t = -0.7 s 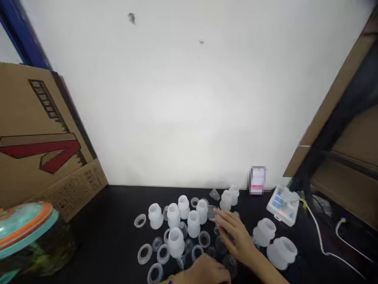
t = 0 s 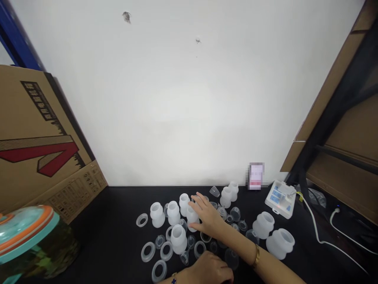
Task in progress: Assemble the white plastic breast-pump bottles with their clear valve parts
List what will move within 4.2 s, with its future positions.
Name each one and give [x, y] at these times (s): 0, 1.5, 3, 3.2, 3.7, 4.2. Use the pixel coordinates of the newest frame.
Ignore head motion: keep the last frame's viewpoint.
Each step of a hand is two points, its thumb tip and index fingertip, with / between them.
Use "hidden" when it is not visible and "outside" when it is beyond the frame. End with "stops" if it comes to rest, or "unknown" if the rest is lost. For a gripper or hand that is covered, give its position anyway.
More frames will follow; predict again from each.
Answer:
white plastic bottle: [204, 204] [200, 215] stops
left hand: outside/[228, 280] outside/[228, 279] outside/[226, 279] outside/[226, 277] [230, 273]/[228, 273] [221, 250]/[224, 249]
right hand: [190, 227]/[188, 204] [197, 216]/[191, 196] [221, 209]/[223, 213] [220, 211]/[222, 210] [220, 210]/[222, 214] [220, 209]/[223, 216]

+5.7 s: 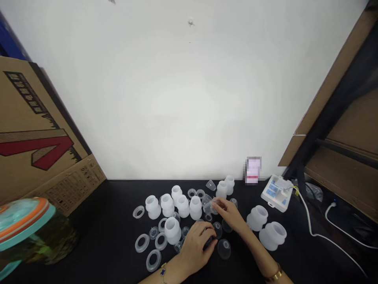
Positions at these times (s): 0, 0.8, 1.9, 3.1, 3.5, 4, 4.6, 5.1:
clear plastic collar ring: [200, 225] [200, 225] [200, 225] [208, 216] [206, 222] stops
left hand: [212, 238]/[217, 238] [213, 240]/[217, 238] [214, 242]/[218, 242] [204, 226]/[204, 210] [207, 231]/[205, 213] stops
right hand: [213, 203]/[211, 204] [213, 203]/[209, 200] [221, 217]/[215, 214] [211, 219]/[213, 214] [210, 219]/[211, 216] [212, 217]/[210, 212] [215, 210]/[211, 200] [215, 209]/[211, 200]

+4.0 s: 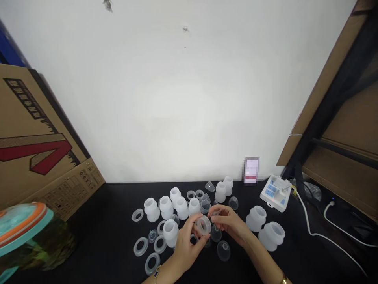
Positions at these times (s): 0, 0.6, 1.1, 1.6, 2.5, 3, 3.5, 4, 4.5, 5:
clear silicone valve: [213, 215] [213, 206] stops
right hand: [210, 219]/[209, 213] [214, 211]/[210, 202] [214, 211]/[210, 201] [215, 205]/[212, 199] [214, 206]/[214, 203] [216, 206]/[212, 203] [216, 206]/[211, 203] [214, 207]/[211, 201] [215, 207]/[211, 200] [218, 205]/[212, 201]

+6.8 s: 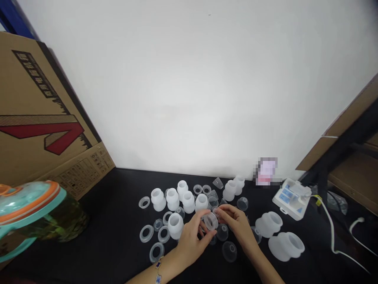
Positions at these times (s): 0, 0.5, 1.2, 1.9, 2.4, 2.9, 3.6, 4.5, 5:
clear silicone valve: [217, 213] [213, 220] [212, 221] [212, 221] [212, 221] [212, 223] [213, 222] [212, 225] [212, 225]
left hand: [213, 230]/[210, 213] [211, 229]/[212, 215] [211, 228]/[213, 212] [212, 229]/[213, 212] [212, 231]/[212, 214] [210, 228]/[214, 225] [209, 227]/[214, 227] [204, 224]/[208, 220] [205, 223]/[208, 215]
right hand: [217, 209]/[216, 210] [217, 209]/[212, 212] [214, 214]/[209, 213] [214, 215]/[211, 212] [215, 216]/[213, 212] [214, 217]/[212, 213] [214, 218]/[213, 215] [217, 218]/[212, 213] [213, 223]/[209, 220]

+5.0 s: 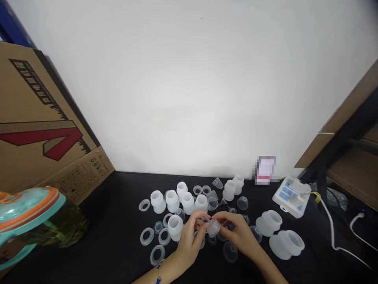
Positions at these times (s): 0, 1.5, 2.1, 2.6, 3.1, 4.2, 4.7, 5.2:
clear silicone valve: [212, 226] [211, 219] [213, 222] [212, 222] [211, 217] stops
left hand: [205, 223]/[207, 216] [211, 226]/[213, 225] [211, 227]/[214, 227] [208, 224]/[213, 223] [209, 226]/[213, 223] [209, 226]/[212, 222] [210, 226]/[209, 233] [211, 227]/[209, 236]
right hand: [213, 223]/[209, 221] [213, 227]/[212, 224] [214, 220]/[215, 223] [211, 226]/[210, 228] [212, 225]/[210, 228] [215, 227]/[209, 220] [210, 224]/[211, 232] [210, 227]/[212, 236]

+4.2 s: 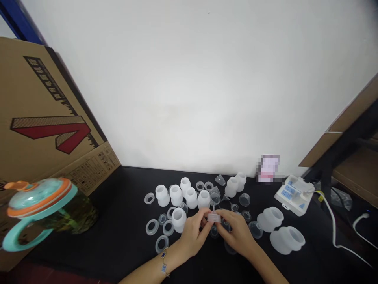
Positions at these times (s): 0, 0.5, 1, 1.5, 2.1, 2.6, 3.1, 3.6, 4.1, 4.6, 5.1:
left hand: [212, 220]/[214, 217] [213, 220]/[211, 226] [213, 221]/[211, 229] [211, 225]/[209, 230] stops
right hand: [217, 221]/[212, 215] [212, 218]/[213, 226] [212, 221]/[214, 229] [214, 225]/[211, 227] [214, 224]/[216, 229] [215, 224]/[217, 230] [215, 224]/[218, 230] [215, 224]/[217, 230] [215, 224]/[217, 230] [215, 224]/[217, 229] [215, 224]/[215, 227]

